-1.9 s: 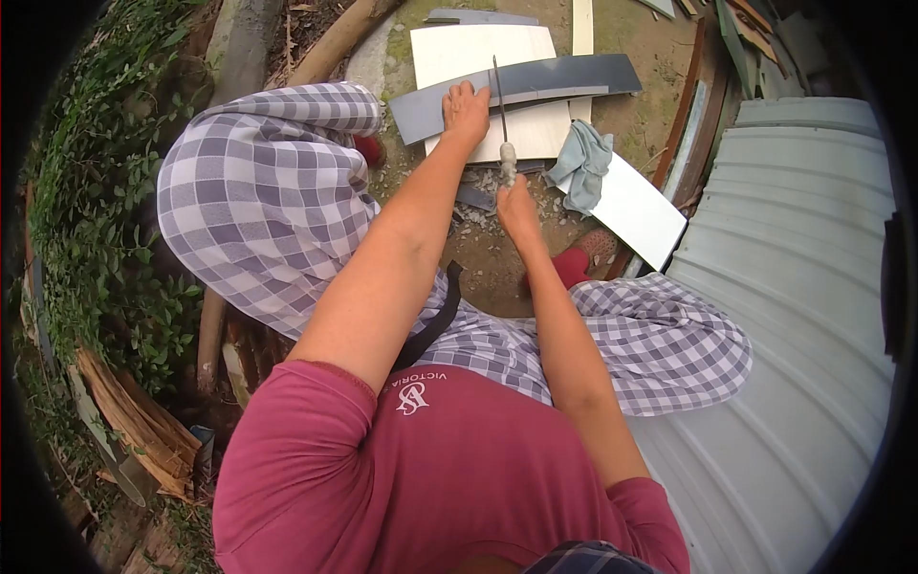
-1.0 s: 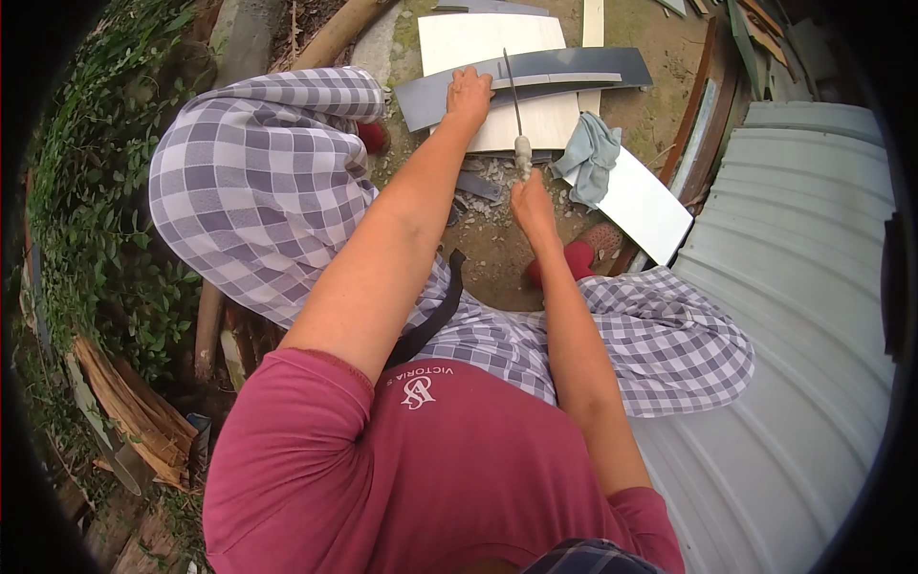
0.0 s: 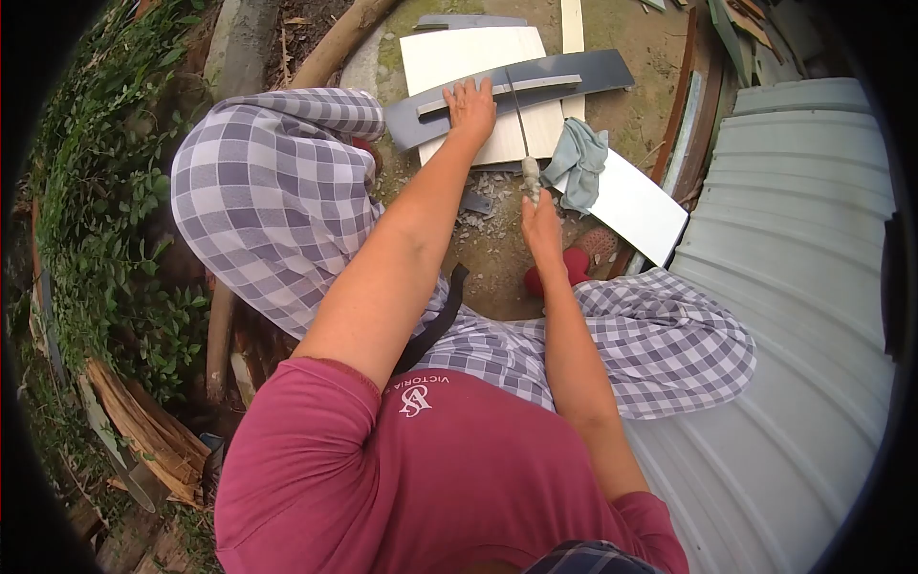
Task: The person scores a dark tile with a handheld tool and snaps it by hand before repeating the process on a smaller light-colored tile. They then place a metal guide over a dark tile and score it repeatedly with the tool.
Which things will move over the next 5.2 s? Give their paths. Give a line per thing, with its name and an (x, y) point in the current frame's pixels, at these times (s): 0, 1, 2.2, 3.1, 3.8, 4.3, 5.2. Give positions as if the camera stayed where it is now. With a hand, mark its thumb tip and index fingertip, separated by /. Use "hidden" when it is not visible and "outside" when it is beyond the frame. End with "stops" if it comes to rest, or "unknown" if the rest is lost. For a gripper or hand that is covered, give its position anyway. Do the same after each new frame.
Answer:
long metal file with pale wrapped handle: (525, 146) (511, 148) (501, 144) stops
left hand: (494, 106)/(487, 83) (494, 102)/(490, 95) (479, 105)/(477, 98) stops
right hand: (527, 198)/(537, 190) (503, 198)/(515, 195) (500, 195)/(510, 192) (497, 204)/(511, 199) (500, 205)/(513, 202) unknown

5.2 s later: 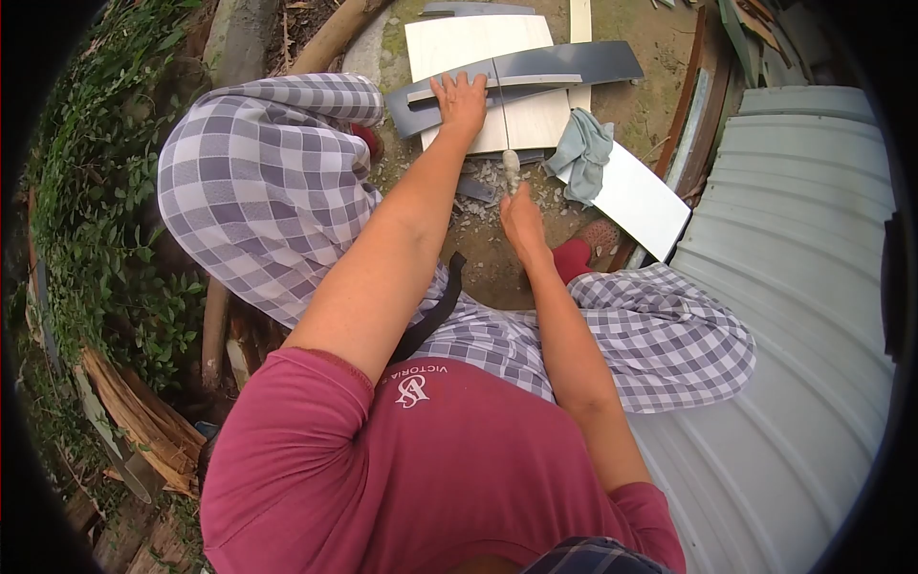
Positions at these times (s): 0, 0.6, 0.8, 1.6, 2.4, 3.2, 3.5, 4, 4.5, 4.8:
long metal file with pale wrapped handle: (506, 138) (507, 131) (505, 138) (506, 131) (508, 131) (516, 126) (561, 121) (549, 130) (534, 139) (533, 123)
left hand: (482, 93)/(482, 81) (485, 93)/(482, 87) (485, 92)/(481, 84) (486, 91)/(482, 84) outside (503, 37)/(502, 21) (492, 96)/(497, 86) unknown
right hand: (504, 196)/(517, 192) (506, 184)/(517, 182) (504, 188)/(516, 188) (505, 186)/(517, 184) (506, 187)/(519, 182) (518, 179)/(525, 178) (545, 174)/(552, 175) unknown

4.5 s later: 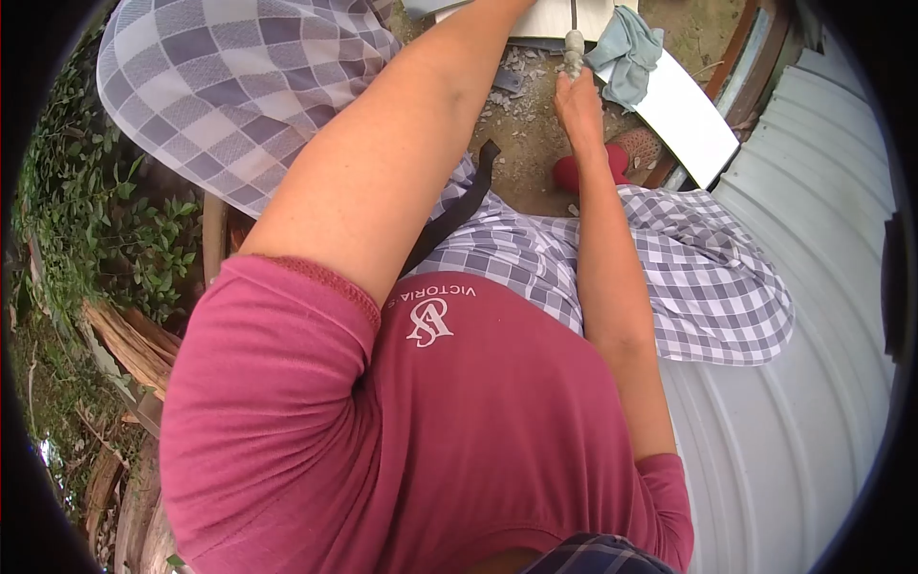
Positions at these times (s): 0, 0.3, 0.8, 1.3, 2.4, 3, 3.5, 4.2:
long metal file with pale wrapped handle: (574, 27) (572, 10) (566, 19) (572, 5) (571, 5) (563, 23) (573, 7) (573, 8)
right hand: (561, 72)/(576, 73) (553, 57)/(565, 61) (545, 72)/(558, 76) (555, 46)/(563, 52) (549, 53)/(555, 62) (545, 78)/(551, 83) (553, 59)/(559, 65) (553, 63)/(565, 65)

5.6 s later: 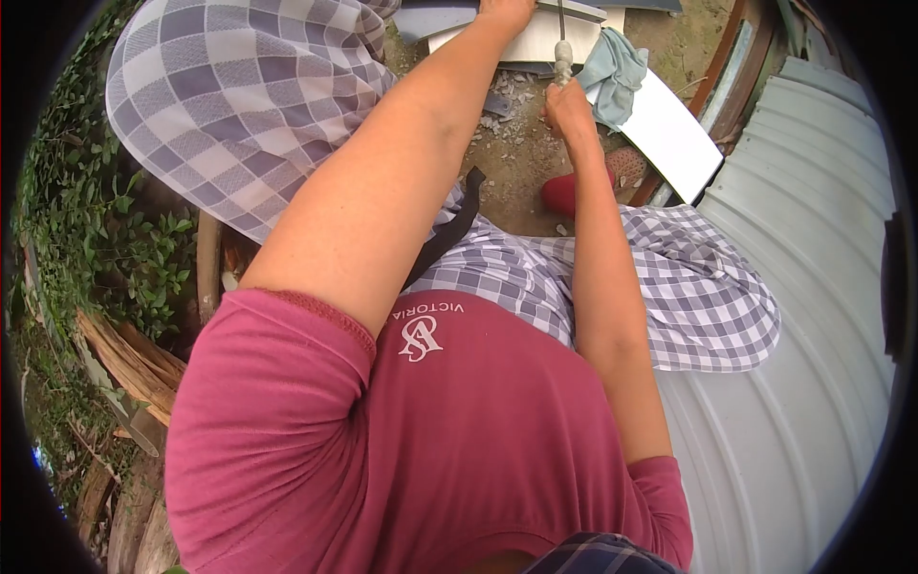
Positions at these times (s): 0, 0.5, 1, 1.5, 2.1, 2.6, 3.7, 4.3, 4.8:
long metal file with pale wrapped handle: (562, 32) (556, 45) (560, 47) (554, 43) (567, 31) (564, 38) (566, 41) (559, 56) (554, 42)
narrow light gray strip: (539, 1) outside (524, 1) (512, 3) (506, 2) (505, 2) (507, 3) (507, 7) (498, 1)
right hand: (546, 84)/(554, 90) (539, 107)/(549, 112) (540, 95)/(540, 104) (538, 100)/(540, 106) (556, 84)/(562, 90) (550, 94)/(561, 96) (553, 95)/(556, 99) (542, 114)/(544, 116) (544, 100)/(547, 107)

